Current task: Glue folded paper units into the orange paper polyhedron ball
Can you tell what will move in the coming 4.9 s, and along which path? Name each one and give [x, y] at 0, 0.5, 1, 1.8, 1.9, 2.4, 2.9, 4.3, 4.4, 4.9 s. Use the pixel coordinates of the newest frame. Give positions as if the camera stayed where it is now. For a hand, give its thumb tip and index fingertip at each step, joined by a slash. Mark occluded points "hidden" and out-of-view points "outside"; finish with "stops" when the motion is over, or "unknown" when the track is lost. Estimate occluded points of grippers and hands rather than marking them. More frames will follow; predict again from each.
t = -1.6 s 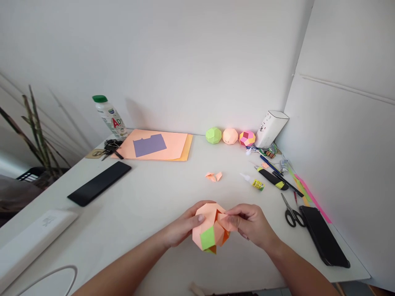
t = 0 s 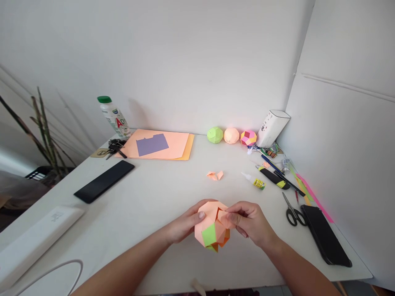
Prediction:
left hand: [208, 212]/[222, 207] [205, 216]/[219, 204] [206, 219]/[216, 197] [206, 225]/[214, 196] [206, 224]/[214, 196] [205, 226]/[214, 196] [205, 227]/[213, 196] [208, 230]/[215, 198] [208, 230]/[215, 198] [208, 227]/[214, 197]
right hand: [227, 213]/[227, 217] [228, 219]/[227, 221] [227, 220]/[228, 219] [226, 220]/[231, 222] [226, 221]/[231, 222] [226, 222]/[231, 223] [225, 223]/[231, 224] [224, 224]/[235, 220] [225, 223]/[235, 219] [224, 220]/[229, 222]

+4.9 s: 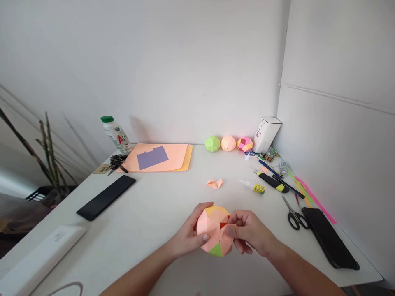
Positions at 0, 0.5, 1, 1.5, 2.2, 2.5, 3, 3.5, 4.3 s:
left hand: [208, 235]/[213, 205] [209, 232]/[211, 202] [210, 236]/[213, 205] [210, 232]/[213, 207] [214, 239]/[213, 207] [216, 243]/[214, 207] [218, 242]/[215, 210] [218, 239]/[215, 210] [217, 245]/[213, 208]

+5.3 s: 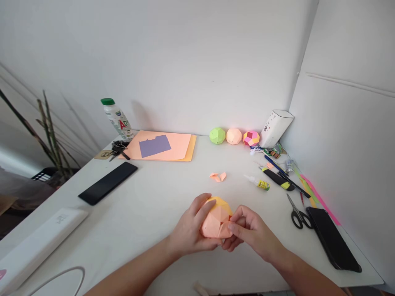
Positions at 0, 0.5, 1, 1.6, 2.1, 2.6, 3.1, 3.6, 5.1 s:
right hand: [228, 223]/[234, 224] [227, 219]/[232, 222] [227, 219]/[232, 223] [226, 223]/[235, 223] [227, 226]/[235, 224] [225, 228]/[234, 228] [226, 229]/[236, 229] [228, 231]/[237, 230] [228, 229]/[230, 232]

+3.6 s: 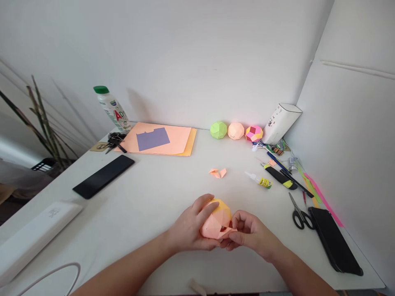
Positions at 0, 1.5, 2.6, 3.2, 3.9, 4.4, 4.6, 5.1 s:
folded peach paper unit: [226, 234] [226, 235] [226, 231] [227, 229] [226, 228] [226, 228] stops
right hand: [228, 232]/[236, 230] [227, 229]/[229, 232] [228, 225]/[230, 228] [230, 224]/[232, 228] [230, 224]/[232, 228] [231, 222]/[230, 226] [231, 221]/[231, 224] [235, 214]/[235, 217]

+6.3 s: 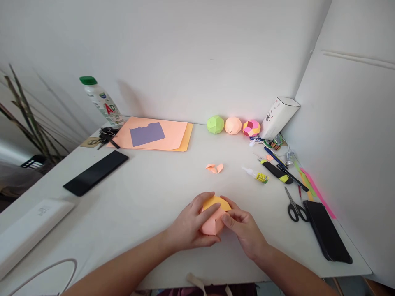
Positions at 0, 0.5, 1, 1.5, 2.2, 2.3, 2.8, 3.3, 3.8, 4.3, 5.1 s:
folded peach paper unit: [220, 221] [220, 222] [221, 222] [221, 223] [223, 218] [223, 218] [223, 218] [217, 213] [220, 213] stops
left hand: [220, 241]/[221, 205] [221, 240]/[223, 207] [222, 240]/[223, 209] [220, 238]/[225, 212] [220, 238]/[224, 207] [220, 240]/[225, 208] [225, 249]/[224, 207] [219, 230]/[219, 200] [217, 228]/[220, 202] [215, 227]/[220, 201] [216, 233]/[226, 208]
right hand: [222, 214]/[220, 223] [223, 212]/[222, 222] [225, 210]/[221, 221] [223, 213]/[221, 223] [219, 218]/[216, 224] [219, 218]/[216, 224] [218, 219]/[214, 224] [221, 225]/[221, 226] [224, 221]/[225, 205] [229, 222]/[229, 226] [224, 216]/[225, 225]

